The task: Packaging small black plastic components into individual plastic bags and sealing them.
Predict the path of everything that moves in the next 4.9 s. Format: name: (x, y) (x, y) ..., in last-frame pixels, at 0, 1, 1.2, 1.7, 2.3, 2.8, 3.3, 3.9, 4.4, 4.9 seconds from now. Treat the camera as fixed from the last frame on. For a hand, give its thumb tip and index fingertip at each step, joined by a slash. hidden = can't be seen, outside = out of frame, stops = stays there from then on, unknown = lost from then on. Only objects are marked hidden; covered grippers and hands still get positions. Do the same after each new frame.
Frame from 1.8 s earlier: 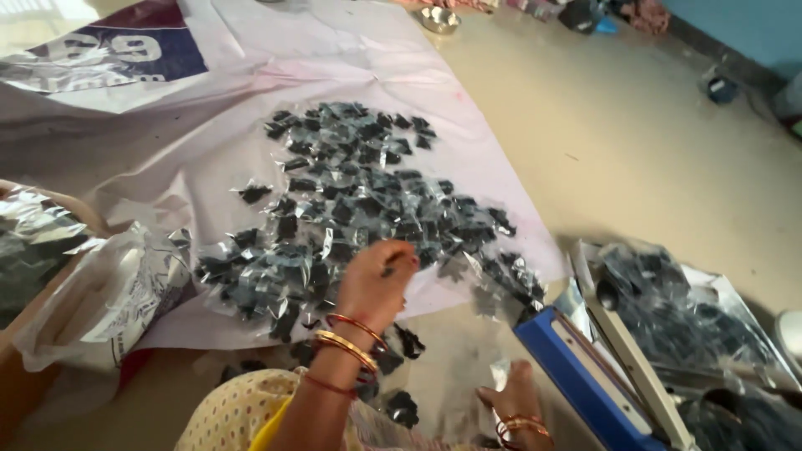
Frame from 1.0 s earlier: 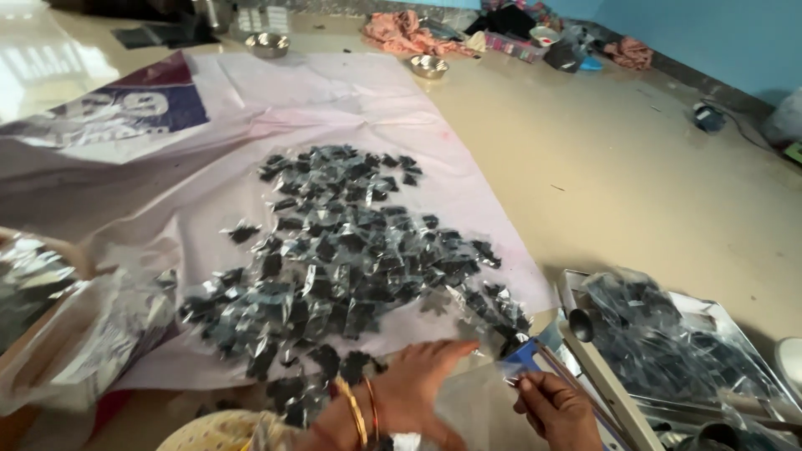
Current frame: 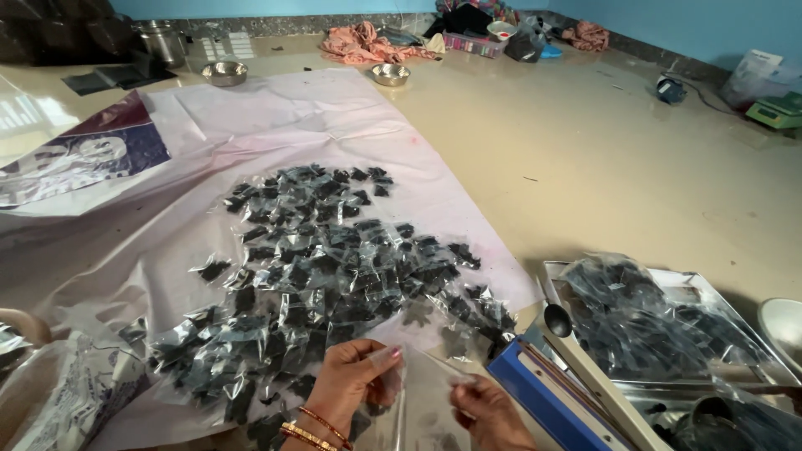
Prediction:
large clear plastic bag: (426, 407) (441, 390) (431, 433) (434, 421) (363, 350) (243, 334) (247, 362) (270, 361) (345, 384) (290, 381)
small packet of black components: hidden hidden hidden hidden outside outside outside outside (406, 382) hidden
small packet of black components: outside outside outside outside outside outside outside outside (388, 391) hidden
left hand: (391, 349)/(393, 363) (427, 375)/(397, 387) (448, 408)/(411, 397) (414, 372)/(409, 370) (387, 371)/(398, 353) (292, 332)/(309, 308) (295, 349)/(311, 335) (309, 353)/(319, 347) (348, 374)/(368, 354) (331, 365)/(355, 325)
right hand: (461, 392)/(460, 386) (490, 378)/(493, 350) (453, 410)/(425, 378) (497, 416)/(479, 397) (459, 433)/(441, 407) outside outside outside/(391, 448) (427, 371)/(431, 355) (365, 360)/(365, 342)

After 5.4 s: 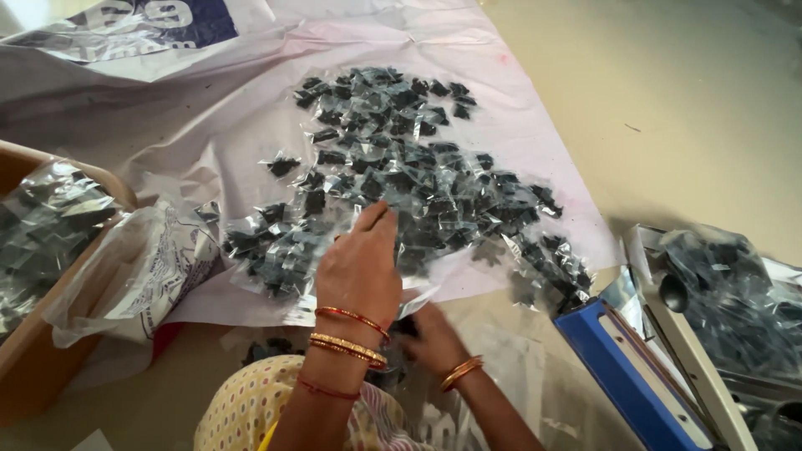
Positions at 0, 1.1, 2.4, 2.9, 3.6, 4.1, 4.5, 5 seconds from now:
large clear plastic bag: (370, 276) (336, 231) (372, 262) (406, 286) (409, 287) (399, 287) (401, 284) (404, 291)
handful of black component packets: hidden hidden hidden hidden (550, 400) (534, 380) (464, 252) (491, 247)
left hand: (378, 252)/(387, 220) (283, 211)/(265, 153) (340, 228)/(341, 180) (388, 249)/(401, 223) (384, 247)/(399, 226) (377, 243)/(390, 221) (379, 247)/(389, 225) (384, 253)/(400, 228)
right hand: (407, 331)/(407, 308) (369, 339)/(355, 317) (451, 301)/(443, 270) (478, 373)/(500, 306) (548, 427)/(549, 363) (534, 398)/(549, 376) (449, 273)/(472, 250) (504, 250)/(511, 240)

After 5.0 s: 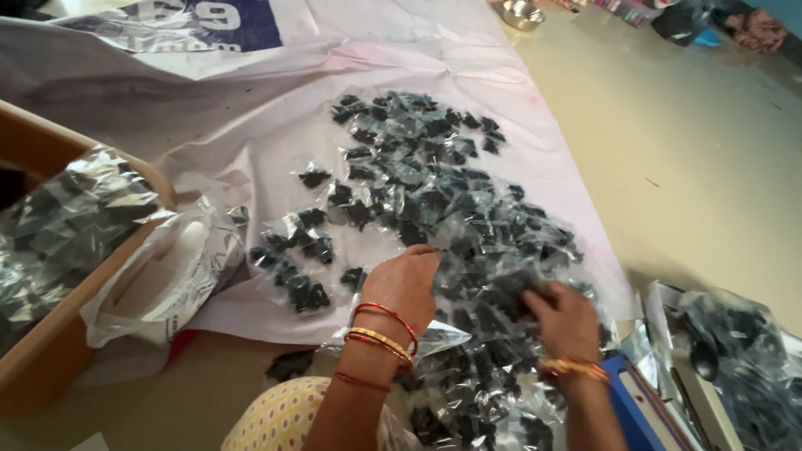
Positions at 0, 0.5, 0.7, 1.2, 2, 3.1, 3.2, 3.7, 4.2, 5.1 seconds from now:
large clear plastic bag: (432, 326) (447, 334) (450, 331) (419, 303) (418, 306) (430, 299) (432, 299) (442, 317) (449, 331) (445, 312)
handful of black component packets: (514, 291) (469, 309) (461, 306) hidden hidden hidden hidden hidden hidden hidden
handful of black component packets: hidden hidden hidden (480, 320) (439, 351) (447, 341) (458, 349) (482, 379) (456, 287) hidden
left hand: (417, 286)/(434, 263) (424, 297)/(459, 258) (426, 298)/(458, 259) (397, 272)/(399, 211) (398, 271)/(403, 216) (404, 280)/(417, 224) (403, 280)/(417, 224) (408, 290)/(431, 239) (426, 308)/(460, 248) (418, 297)/(431, 220)
right hand: (527, 295)/(534, 287) (479, 310)/(469, 294) (476, 289)/(470, 296) (476, 329)/(498, 313) (456, 341)/(461, 334) (442, 366)/(449, 323) (451, 366)/(460, 328) (475, 401)/(480, 379) (455, 296)/(473, 271) (535, 357)/(544, 348)

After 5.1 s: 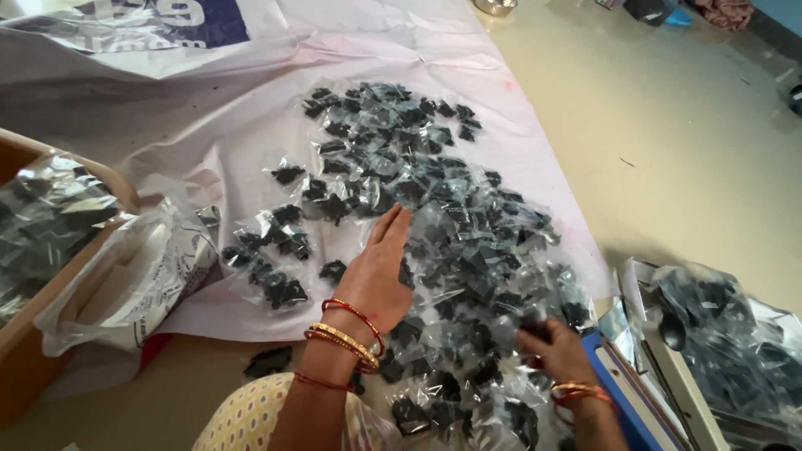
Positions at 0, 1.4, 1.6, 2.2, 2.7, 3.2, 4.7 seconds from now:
large clear plastic bag: (420, 301) (436, 311) (436, 315) (384, 269) (381, 264) (384, 264) (389, 271)
handful of black component packets: (533, 332) (454, 270) (447, 264) hidden hidden hidden hidden
handful of black component packets: hidden hidden hidden hidden (439, 353) (413, 351) (473, 334)
left hand: (391, 286)/(402, 208) (405, 296)/(429, 225) (412, 295)/(439, 223) (358, 254)/(342, 173) (361, 257)/(347, 182) (363, 260)/(353, 184) (368, 262)/(362, 186)
right hand: (517, 339)/(525, 330) (462, 271)/(464, 254) (432, 272)/(434, 262) (445, 314)/(443, 290) (459, 348)/(451, 331) (442, 366)/(426, 328) (499, 329)/(498, 326)

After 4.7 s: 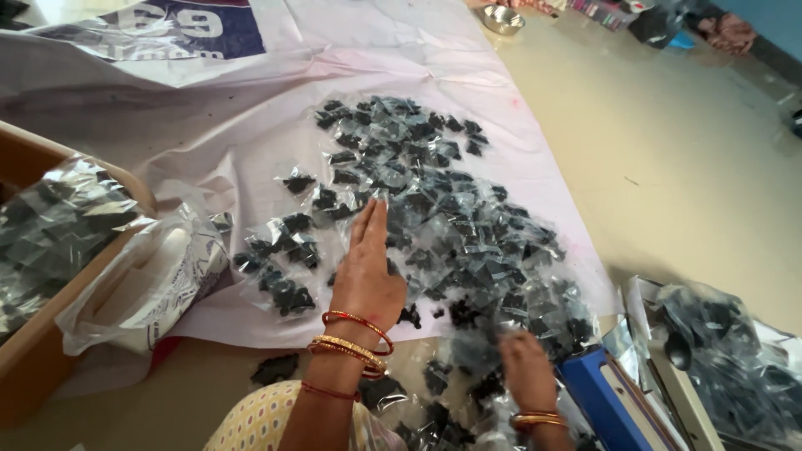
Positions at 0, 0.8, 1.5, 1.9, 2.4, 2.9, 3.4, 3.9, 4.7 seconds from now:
large clear plastic bag: (401, 282) (494, 350) (503, 367) (515, 378) outside hidden hidden hidden hidden
handful of black component packets: (479, 348) (503, 323) hidden hidden hidden hidden hidden hidden hidden
left hand: (381, 273)/(378, 199) (459, 347)/(499, 274) (498, 365)/(522, 282) (504, 370)/(521, 288) (520, 334)/(511, 274) (442, 277)/(442, 261) (412, 255)/(414, 245) (403, 242)/(406, 235) (408, 244)/(410, 235)
right hand: (504, 344)/(503, 340) (516, 313)/(516, 306) (504, 329)/(511, 305) (511, 356)/(511, 336) outside unknown

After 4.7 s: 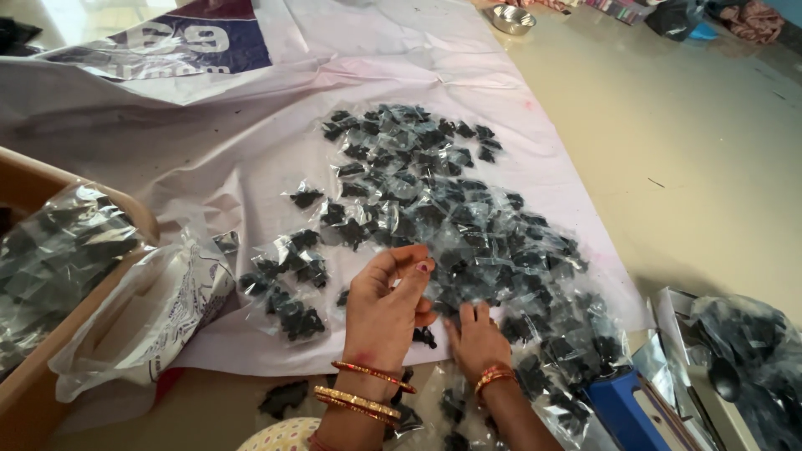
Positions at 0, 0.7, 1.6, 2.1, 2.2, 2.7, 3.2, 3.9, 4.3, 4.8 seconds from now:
small clear plastic pouch: hidden hidden hidden hidden hidden (523, 367) (515, 345) (534, 389) (528, 402) (520, 389)
left hand: (422, 266)/(425, 255) (427, 268)/(429, 259) (501, 327)/(492, 324) (465, 292)/(458, 298) (465, 292)/(457, 298) (486, 319)/(470, 333) (504, 344)/(490, 352) (524, 388)/(505, 385) (521, 380)/(503, 391) (522, 392)/(500, 378)
right hand: (445, 323)/(465, 312) (471, 331)/(465, 307) (533, 355)/(528, 348) (535, 394)/(566, 376) (495, 410)/(512, 377) (542, 382)/(536, 377) (535, 395)/(534, 384) (555, 379)/(562, 381) (548, 388)/(556, 388) (493, 402)/(494, 391)

